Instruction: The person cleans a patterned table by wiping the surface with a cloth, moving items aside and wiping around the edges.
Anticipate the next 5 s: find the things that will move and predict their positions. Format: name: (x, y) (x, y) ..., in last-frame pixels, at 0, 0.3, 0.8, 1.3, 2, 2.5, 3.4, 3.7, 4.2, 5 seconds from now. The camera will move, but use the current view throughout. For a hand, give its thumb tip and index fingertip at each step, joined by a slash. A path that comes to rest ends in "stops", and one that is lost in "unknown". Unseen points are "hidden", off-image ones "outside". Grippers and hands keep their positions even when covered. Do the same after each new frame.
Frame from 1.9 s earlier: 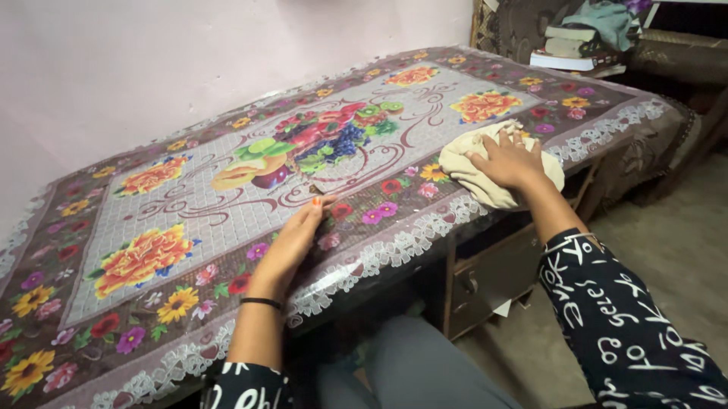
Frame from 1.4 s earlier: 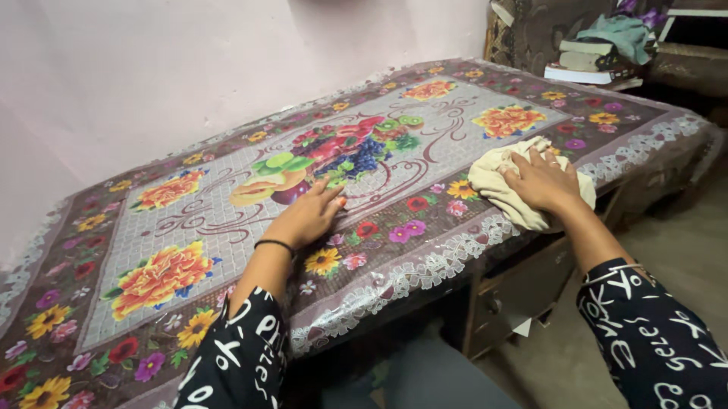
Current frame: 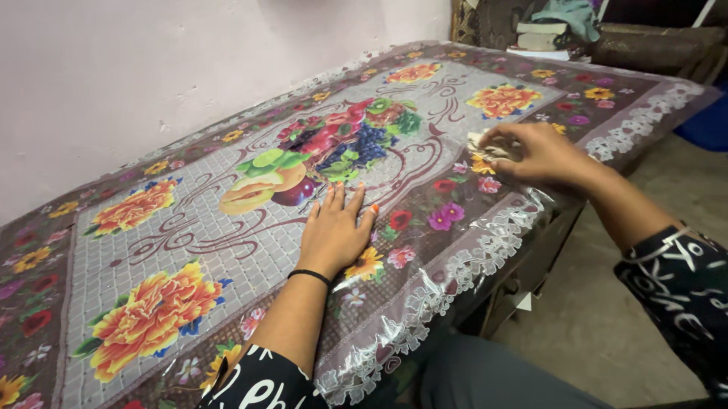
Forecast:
cream wiping cloth: (496, 152) (507, 108) (441, 183) (583, 107) (490, 157) (511, 146) (621, 89) (460, 78) (305, 173) (358, 130)
left hand: (373, 212)/(360, 184) (375, 210)/(361, 184) (386, 217)/(367, 183) (390, 216)/(370, 182) (389, 216)/(370, 180) (388, 217)/(370, 180) (387, 218)/(368, 183) (386, 219)/(365, 185) (380, 217)/(361, 194) (355, 206)/(324, 186)
right hand: (496, 167)/(487, 143) (506, 123)/(495, 99) (452, 203)/(429, 181) (586, 121)/(581, 102) (505, 182)/(490, 158) (509, 165)/(503, 140) (620, 91)/(626, 73) (451, 77)/(443, 65) (321, 189)/(301, 170) (366, 143)/(362, 137)

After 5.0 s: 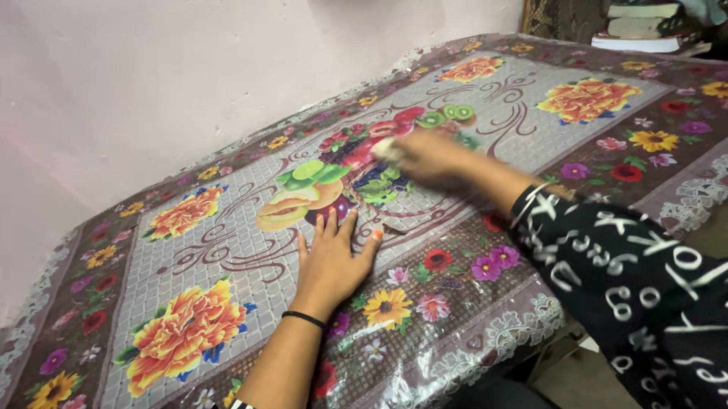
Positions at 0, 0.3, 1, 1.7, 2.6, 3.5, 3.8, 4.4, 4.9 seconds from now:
cream wiping cloth: (391, 151) (348, 183) (409, 140) (461, 130) (457, 127) (461, 122) (417, 141) (421, 137) (355, 191)
left hand: (377, 237)/(349, 211) (377, 242)/(349, 209) (342, 216)/(337, 226) (341, 210)/(346, 208) (357, 224)/(368, 206) (361, 231)/(371, 213) (362, 231)/(369, 215) (348, 218)/(348, 226) (340, 224)/(334, 239)
right hand: (398, 165)/(395, 157) (374, 200)/(350, 186) (415, 150)/(410, 135) (472, 136)/(462, 115) (464, 132)/(464, 120) (461, 128)/(468, 117) (418, 151)/(420, 143) (443, 145)/(432, 141) (366, 202)/(354, 184)

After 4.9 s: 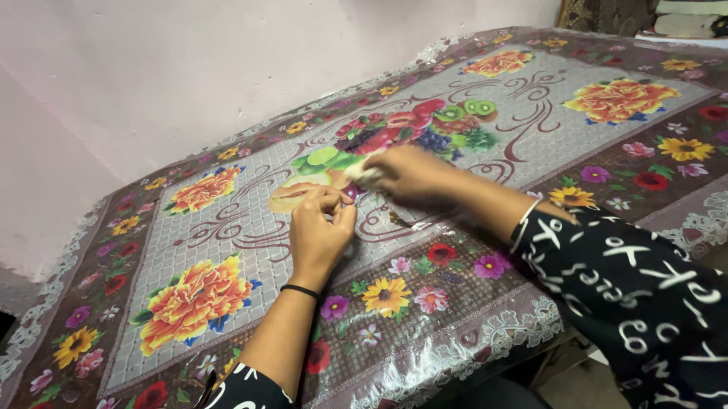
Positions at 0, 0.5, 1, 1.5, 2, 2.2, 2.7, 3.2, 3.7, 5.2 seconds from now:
cream wiping cloth: (365, 176) (440, 124) (452, 119) (450, 121) (426, 134) (305, 171) (318, 143) (386, 121) (256, 201) (340, 130)
left hand: (347, 207)/(340, 221) (326, 199)/(327, 202) (345, 211)/(347, 214) (310, 206)/(321, 221) (326, 207)/(326, 227) (325, 211)/(325, 231) (327, 215)/(331, 236) (337, 216)/(339, 236) stops
right hand: (375, 187)/(365, 169) (456, 133)/(446, 123) (465, 133)/(456, 116) (462, 132)/(457, 112) (413, 140)/(416, 123) (312, 176)/(292, 155) (336, 146)/(337, 145) (388, 131)/(393, 126) (280, 193)/(253, 186) (315, 107)/(331, 94)

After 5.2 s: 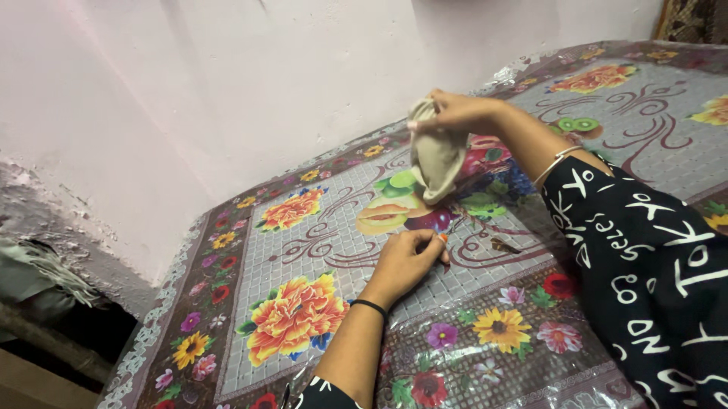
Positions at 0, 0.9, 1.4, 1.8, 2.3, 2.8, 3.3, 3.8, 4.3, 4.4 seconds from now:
cream wiping cloth: (436, 151) (400, 202) (365, 222) (350, 238) (556, 112) (363, 175) (342, 181) (348, 193) (405, 141) (380, 159)
left hand: (443, 238)/(444, 257) (443, 239)/(443, 256) (442, 240)/(443, 256) (443, 239)/(444, 256) (427, 232)/(428, 245) (364, 243)/(345, 224) (367, 238)/(347, 220) (371, 236)/(355, 220) stops
right hand: (415, 129)/(427, 116) (421, 204)/(398, 178) (387, 229)/(365, 214) (376, 226)/(357, 214) (565, 124)/(588, 102) (379, 174)/(380, 159) (358, 178)/(346, 164) (363, 180)/(349, 174) (414, 147)/(415, 145) (378, 161)/(372, 154)

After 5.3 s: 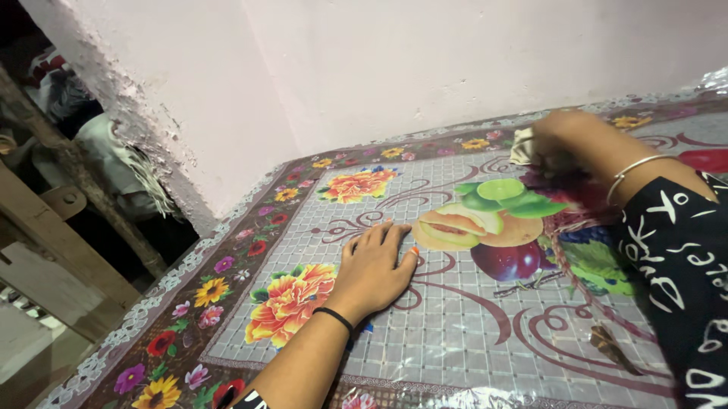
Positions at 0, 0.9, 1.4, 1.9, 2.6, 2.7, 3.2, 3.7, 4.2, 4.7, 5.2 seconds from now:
cream wiping cloth: (532, 150) (577, 133) (529, 153) (440, 192) (525, 161) (491, 183) (450, 191) (658, 131) (436, 227) (524, 152) (560, 150)
left hand: (414, 254)/(405, 226) (415, 253)/(397, 224) (416, 254)/(397, 224) (415, 254)/(391, 227) (415, 255)/(393, 227) (415, 254)/(392, 227) (414, 252)/(392, 225) (415, 252)/(391, 225) (415, 254)/(373, 209) (414, 250)/(387, 220) (414, 253)/(392, 226)
right hand: (551, 174)/(543, 164) (592, 149)/(593, 139) (515, 166)/(504, 157) (464, 193)/(437, 180) (546, 178)/(539, 173) (508, 196)/(502, 191) (473, 209)/(451, 194) (658, 158)/(678, 150) (452, 236)/(422, 226) (552, 177)/(542, 165) (543, 179)/(549, 172)

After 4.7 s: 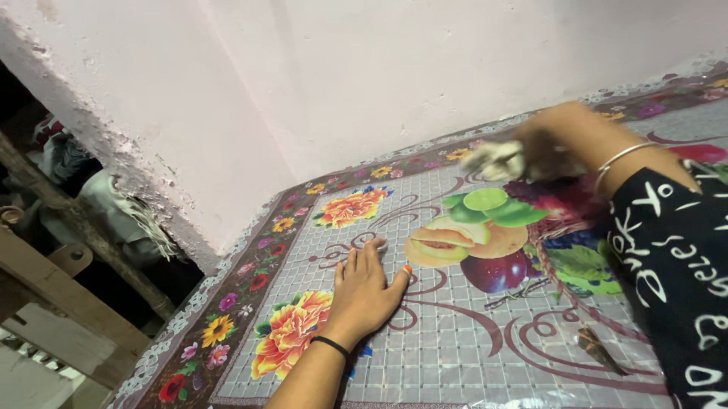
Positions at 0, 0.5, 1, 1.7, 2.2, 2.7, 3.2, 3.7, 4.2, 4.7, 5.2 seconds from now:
cream wiping cloth: (505, 161) (539, 157) (442, 260) (561, 143) (421, 236) (453, 176) (457, 213) (430, 209) (476, 173) (403, 240) (459, 166)
left hand: (406, 271)/(377, 242) (405, 273)/(383, 248) (404, 274)/(373, 239) (405, 270)/(380, 245) (400, 278)/(381, 242) (406, 270)/(382, 246) (405, 269)/(382, 244) (404, 269)/(382, 245) (404, 272)/(382, 247) (377, 271)/(379, 248) (378, 268)/(379, 247)
right hand: (534, 183)/(525, 171) (525, 187)/(531, 178) (442, 280)/(436, 265) (562, 174)/(567, 160) (451, 299)/(443, 277) (473, 190)/(478, 172) (452, 261)/(445, 246) (459, 249)/(459, 222) (477, 206)/(480, 188) (421, 253)/(417, 231) (474, 172)/(474, 160)

